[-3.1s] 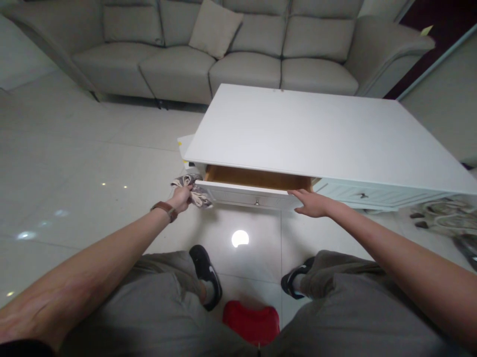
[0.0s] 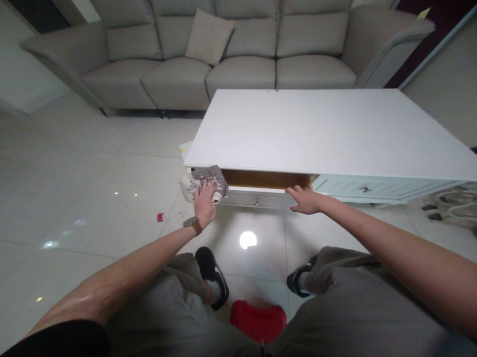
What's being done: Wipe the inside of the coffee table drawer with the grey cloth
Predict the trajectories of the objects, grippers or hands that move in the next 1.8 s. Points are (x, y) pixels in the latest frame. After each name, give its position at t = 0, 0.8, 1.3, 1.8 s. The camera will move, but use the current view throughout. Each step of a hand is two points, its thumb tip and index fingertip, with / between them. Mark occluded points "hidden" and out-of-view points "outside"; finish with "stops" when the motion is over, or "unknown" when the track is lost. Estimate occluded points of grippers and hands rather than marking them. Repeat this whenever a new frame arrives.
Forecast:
grey and cream patterned cloth: (204, 184) (248, 187) (237, 191) (228, 190)
left hand: (213, 203)/(219, 183) (254, 209)/(264, 196) (209, 190)/(216, 189) (210, 190)/(213, 191)
right hand: (291, 208)/(285, 194) (266, 203)/(258, 185) (245, 198)/(239, 180) (236, 189)/(230, 182)

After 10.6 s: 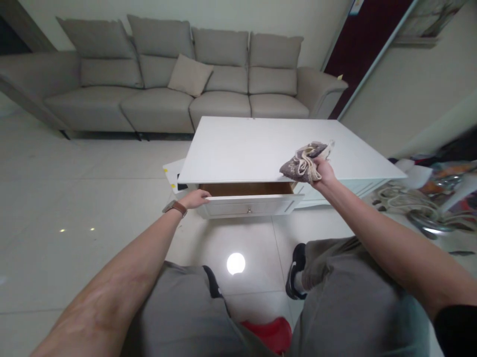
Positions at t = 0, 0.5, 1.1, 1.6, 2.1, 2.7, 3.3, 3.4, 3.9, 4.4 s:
grey and cream patterned cloth: hidden (323, 140) (283, 162) stops
left hand: (209, 201)/(211, 201) (209, 201)/(209, 201) (209, 200)/(210, 202) (208, 198)/(210, 190) (207, 193)/(204, 178) (208, 188)/(205, 175) (208, 187)/(205, 175) (207, 188)/(205, 175) (206, 186)/(205, 175) (206, 183)/(205, 174)

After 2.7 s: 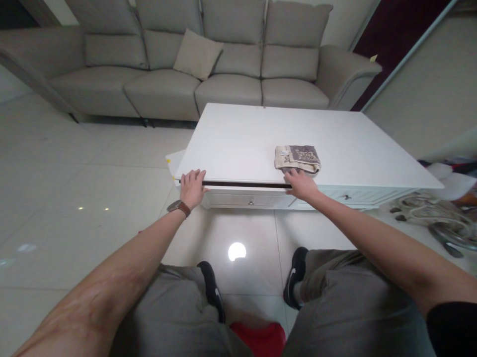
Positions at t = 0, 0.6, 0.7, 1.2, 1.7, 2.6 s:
right hand: (287, 192)/(284, 177) (286, 189)/(286, 178) (286, 189)/(287, 178) (287, 187)/(286, 178) (286, 182)/(285, 176) (286, 180)/(284, 174)

